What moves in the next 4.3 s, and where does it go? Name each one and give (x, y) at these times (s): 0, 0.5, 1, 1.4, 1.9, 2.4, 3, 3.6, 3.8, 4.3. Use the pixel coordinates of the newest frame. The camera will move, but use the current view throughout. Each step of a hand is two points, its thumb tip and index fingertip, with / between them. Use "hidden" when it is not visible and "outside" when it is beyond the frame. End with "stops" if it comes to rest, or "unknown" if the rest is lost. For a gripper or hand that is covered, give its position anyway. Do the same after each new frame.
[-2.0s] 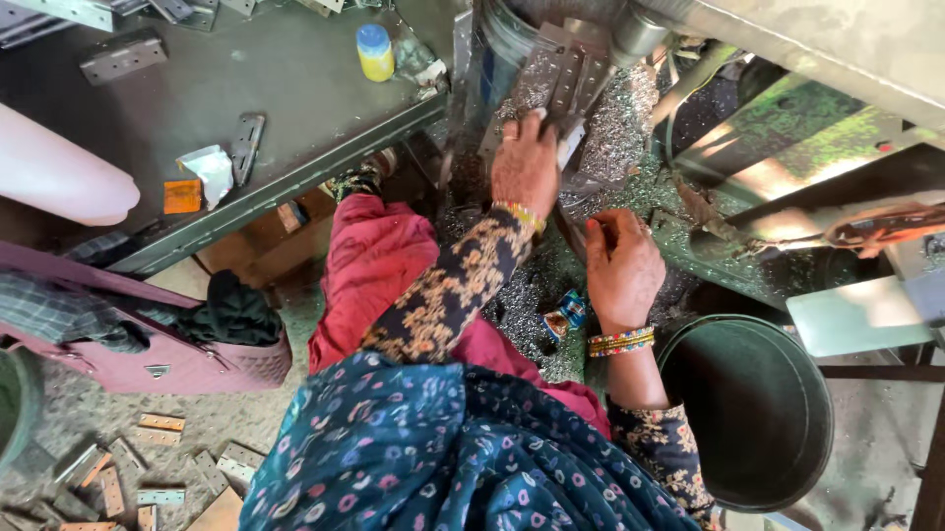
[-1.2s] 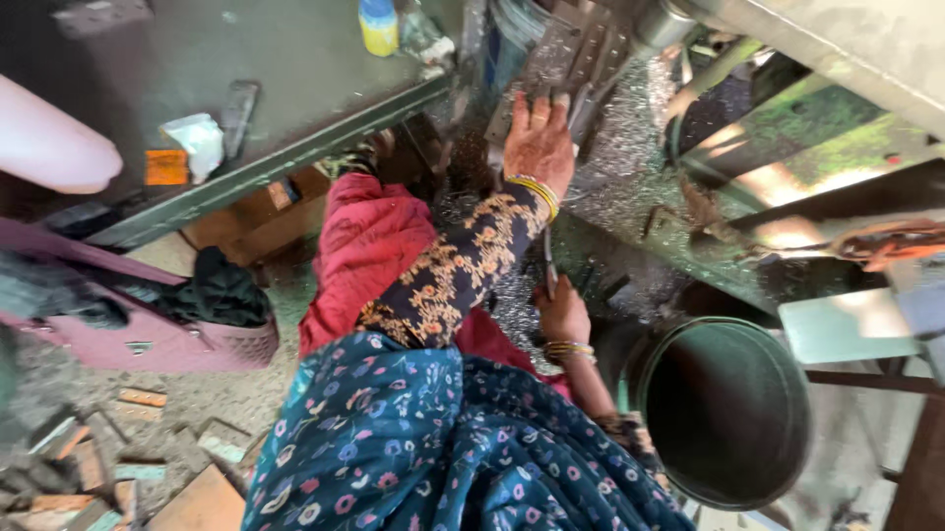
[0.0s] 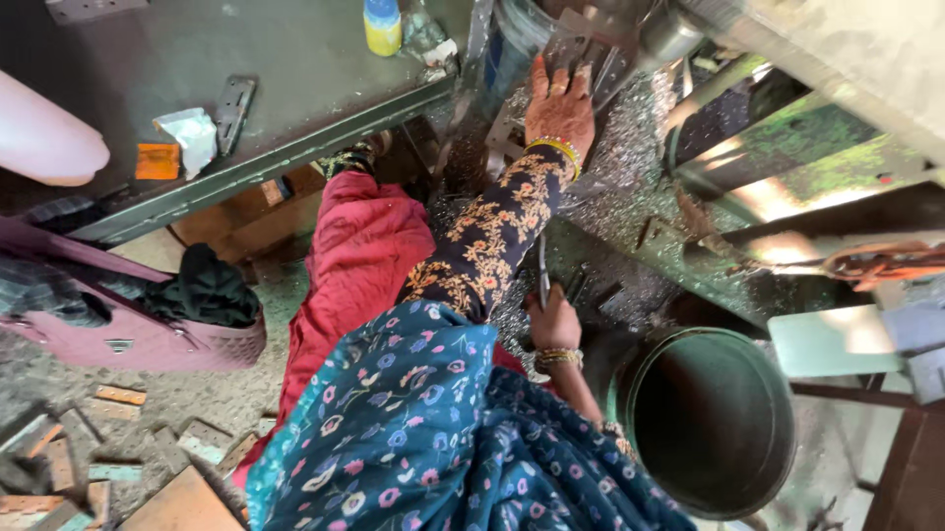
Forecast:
bent metal lever handle: (542, 265) (577, 252) (577, 252) (550, 263) (545, 261) (558, 252) (552, 266) (557, 259) (551, 261) (551, 234)
steel hinge with holes: (598, 62) (570, 172) (569, 137) (579, 116) (578, 114) (583, 87) (598, 72) (591, 72) (592, 75) hidden
steel hinge with holes: (233, 114) (233, 114) (233, 114) (233, 114) (233, 114) (233, 114) (233, 114) (233, 114) (233, 114) (213, 122)
left hand: (580, 106)/(579, 87) (542, 182)/(557, 162) (553, 171)/(549, 160) (571, 151)/(565, 138) (564, 150)/(558, 138) (572, 131)/(566, 129) (581, 108)/(574, 96) (575, 104)/(568, 86) (572, 102)/(565, 78) (318, 102)/(302, 96)
right hand: (531, 291)/(550, 293) (604, 234)/(621, 218) (604, 236)/(611, 229) (536, 291)/(558, 281) (532, 292)/(551, 291) (543, 280)/(562, 284) (540, 281)/(558, 280) (541, 280)/(560, 278) (542, 282)/(560, 282) (582, 249)/(596, 238)

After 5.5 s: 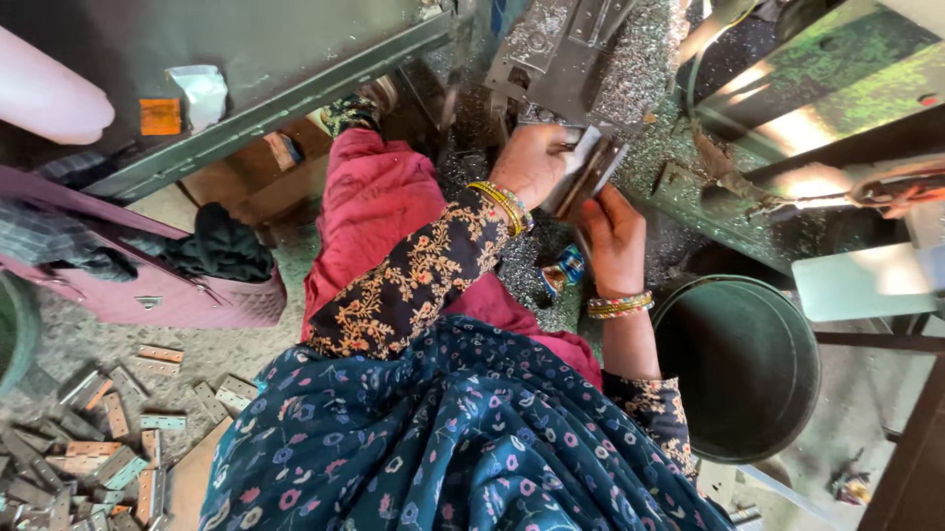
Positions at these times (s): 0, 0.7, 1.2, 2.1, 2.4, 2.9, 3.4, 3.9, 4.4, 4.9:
bent metal lever handle: (577, 229) (567, 203) (568, 202) (563, 203) (571, 191) (563, 210) (576, 185) (576, 185) (559, 212) (553, 213)
steel hinge with holes: (588, 170) (595, 19) outside outside outside outside (587, 72) (595, 51) (591, 42) (585, 46)
left hand: (574, 164)/(571, 144) (560, 116)/(552, 115) (570, 83)/(567, 75) (580, 50)/(579, 21) (586, 39)/(582, 22) (591, 28)/(590, 10) (563, 107)/(559, 73) (592, 84)/(582, 71) (581, 79)/(574, 65) (573, 80)/(568, 63)
right hand: (586, 203)/(589, 177) (553, 214)/(582, 189) (553, 234)/(578, 231) (548, 232)/(572, 229) (556, 226)/(584, 223) (552, 233)/(576, 230) (600, 167)/(617, 148) (594, 169)/(607, 154) (546, 237)/(567, 231) (542, 234)/(561, 237)

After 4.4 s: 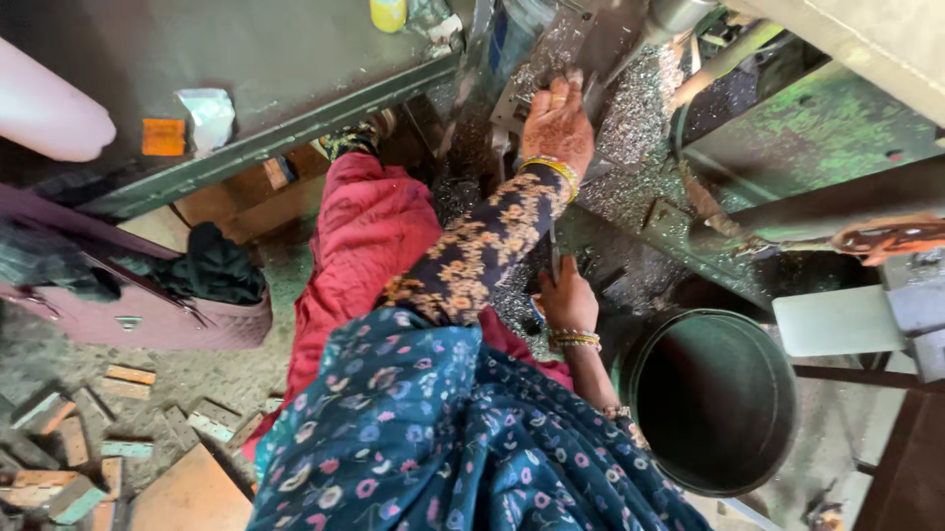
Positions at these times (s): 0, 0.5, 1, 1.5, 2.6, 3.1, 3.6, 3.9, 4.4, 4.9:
bent metal lever handle: (554, 248) (547, 248) (549, 245) (547, 240) hidden hidden (572, 178) stops
steel hinge with holes: (588, 91) (583, 95) (582, 68) (585, 57) hidden hidden hidden hidden hidden hidden
narrow steel hinge piece: hidden hidden hidden hidden hidden (417, 181) outside outside hidden hidden
left hand: (578, 125)/(571, 111) (571, 126)/(566, 110) (565, 107)/(570, 86) (567, 96)/(574, 64) unknown

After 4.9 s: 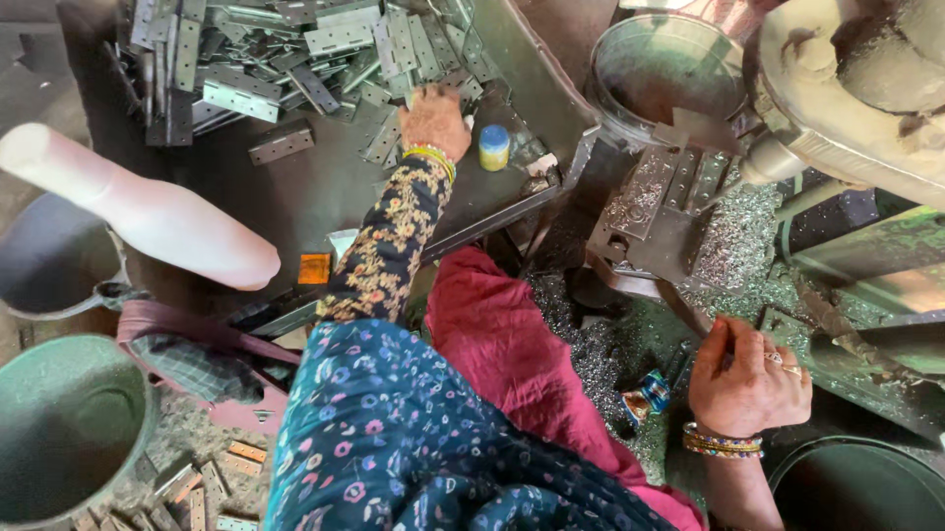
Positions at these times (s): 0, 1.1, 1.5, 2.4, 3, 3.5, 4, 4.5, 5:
bent metal lever handle: (679, 307) (675, 337) (674, 336) (673, 340) (648, 360) (646, 362) (653, 360) (657, 354) (680, 359)
steel hinge with holes: hidden (410, 159) (407, 156) (694, 195) (697, 186) (695, 182) (691, 175) (697, 176) (694, 211)
wide open steel hinge: hidden (426, 197) (407, 254) stops
folded steel hinge: (384, 137) (377, 152) (377, 171) (378, 216) stops
left hand: (461, 134)/(448, 106) (398, 169)/(391, 157) (392, 159)/(379, 156) (668, 258)/(663, 245) (666, 242)/(663, 224) (673, 224)/(670, 211) (681, 207)/(680, 195) (681, 213)/(682, 188) (680, 243)/(673, 213)
right hand: (727, 322)/(725, 329) (692, 364)/(698, 367) (691, 367)/(699, 372) (663, 374)/(694, 356) (639, 390)/(661, 394) (638, 390)/(656, 395) (641, 389)/(661, 397) (641, 388)/(661, 392) (698, 362)/(723, 353)

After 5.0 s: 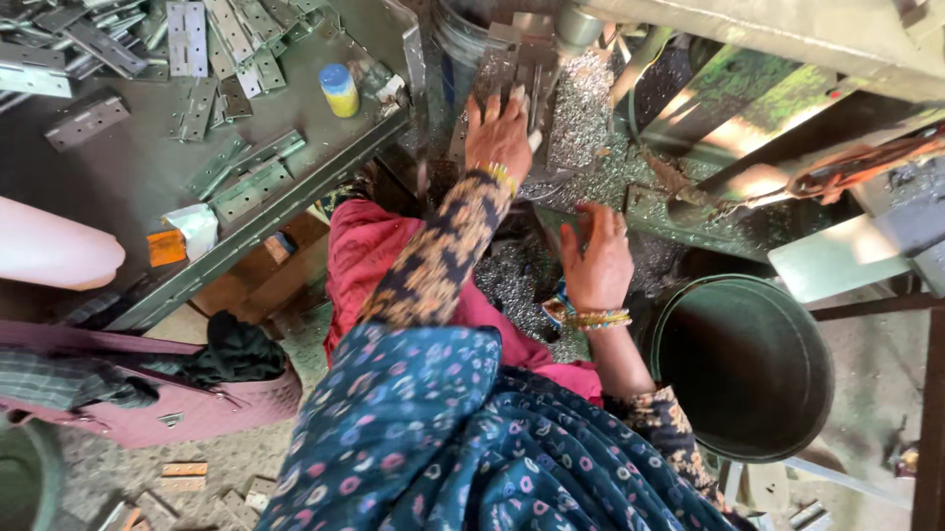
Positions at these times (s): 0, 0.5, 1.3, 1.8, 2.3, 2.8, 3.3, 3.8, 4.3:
bent metal lever handle: (549, 236) (554, 237) (539, 260) (548, 250) (548, 245) (541, 256) (542, 256) (547, 259) (547, 219)
steel hinge with holes: (537, 100) (550, 100) (529, 113) (536, 101) (532, 95) (534, 96) (540, 81) hidden hidden
left hand: (532, 133)/(522, 107) (555, 130)/(545, 125) (524, 145)/(518, 133) (529, 136)/(525, 127) (528, 133)/(524, 129) (525, 132)/(521, 121) (528, 117)/(523, 110) (542, 111)/(531, 76) (276, 131)/(272, 118)
right hand: (563, 234)/(581, 220) (567, 215)/(575, 212) (533, 286)/(551, 283) (539, 277)/(557, 278) (540, 271)/(563, 276) (539, 279)/(554, 283) (537, 278)/(556, 279) (538, 281)/(555, 279) (580, 193)/(590, 190)

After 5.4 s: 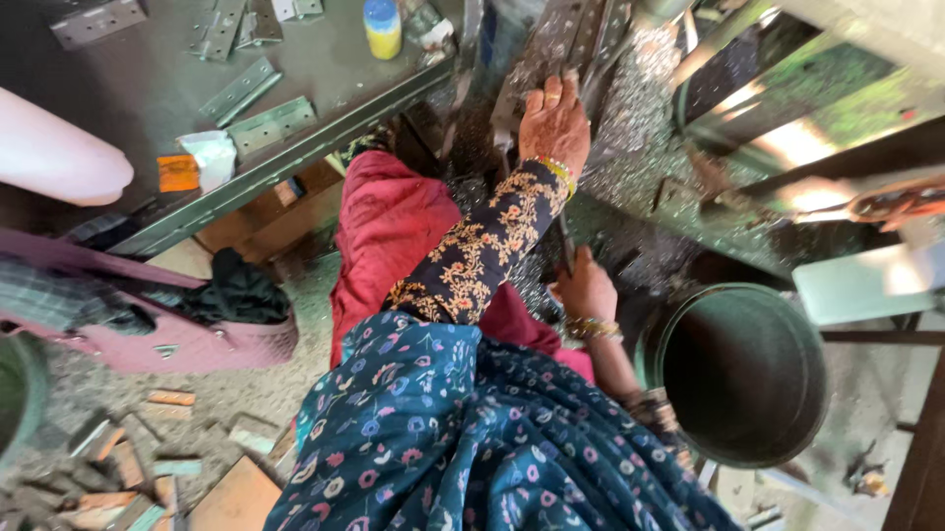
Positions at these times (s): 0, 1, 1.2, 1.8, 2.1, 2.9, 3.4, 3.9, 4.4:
bent metal lever handle: (565, 243) (574, 229) (562, 238) (576, 227) (567, 235) (566, 237) (565, 239) (559, 237) (581, 205)
steel hinge with holes: (588, 44) (598, 43) (596, 45) (599, 47) (599, 52) (602, 34) (601, 37) (606, 31) (582, 139)
left hand: (577, 118)/(570, 100) (578, 110)/(572, 103) (575, 109)/(569, 99) (578, 95)/(571, 79) (583, 85)/(575, 73) (589, 71)/(587, 58) (584, 71)/(582, 57) (586, 67)/(580, 55) (553, 155)/(560, 133)
right hand: (558, 264)/(576, 256) (562, 257)/(581, 258) (555, 260)/(573, 260) (560, 254)/(581, 256) (557, 258)/(575, 261) (555, 262)/(572, 265) (555, 261)/(572, 265) (546, 264)/(565, 269) (594, 205)/(608, 204)

